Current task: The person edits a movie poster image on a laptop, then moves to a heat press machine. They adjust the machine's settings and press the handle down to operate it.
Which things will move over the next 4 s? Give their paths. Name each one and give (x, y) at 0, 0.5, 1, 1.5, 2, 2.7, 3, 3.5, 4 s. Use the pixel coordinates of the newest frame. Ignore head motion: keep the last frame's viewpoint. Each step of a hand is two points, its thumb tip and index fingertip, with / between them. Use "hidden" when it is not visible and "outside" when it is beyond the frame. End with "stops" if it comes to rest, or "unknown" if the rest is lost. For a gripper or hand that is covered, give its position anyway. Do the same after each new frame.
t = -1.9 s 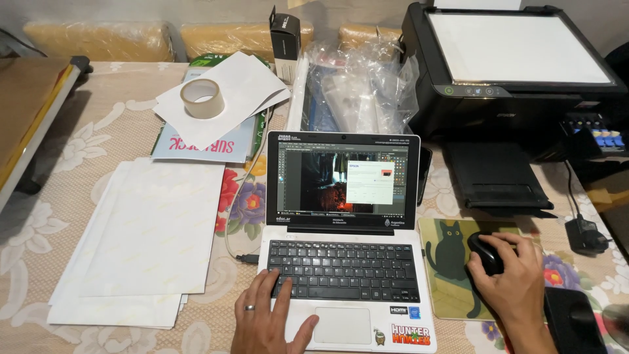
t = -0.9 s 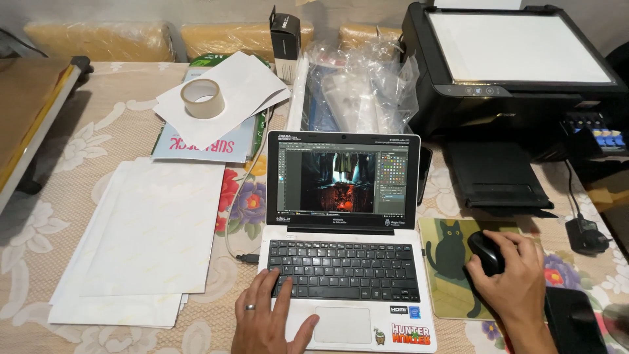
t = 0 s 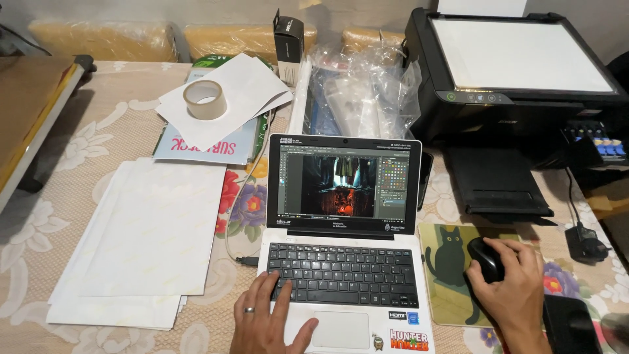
left hand: (315, 319)/(289, 283) (318, 317)/(291, 282) (210, 336)/(200, 324) outside outside outside outside outside outside
right hand: (477, 264)/(487, 242) (480, 261)/(488, 258) (320, 316)/(314, 310) outside outside outside outside outside outside

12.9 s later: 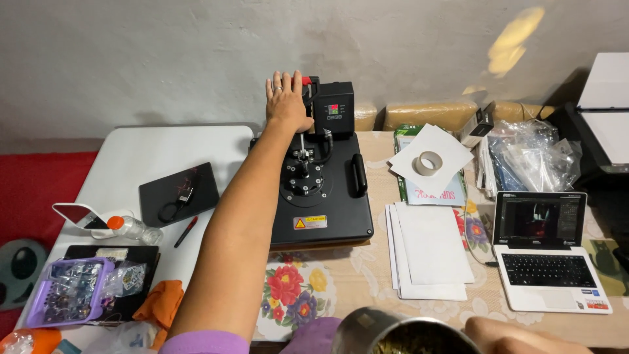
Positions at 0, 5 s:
left hand: (311, 123)/(296, 74) (317, 80)/(306, 94)

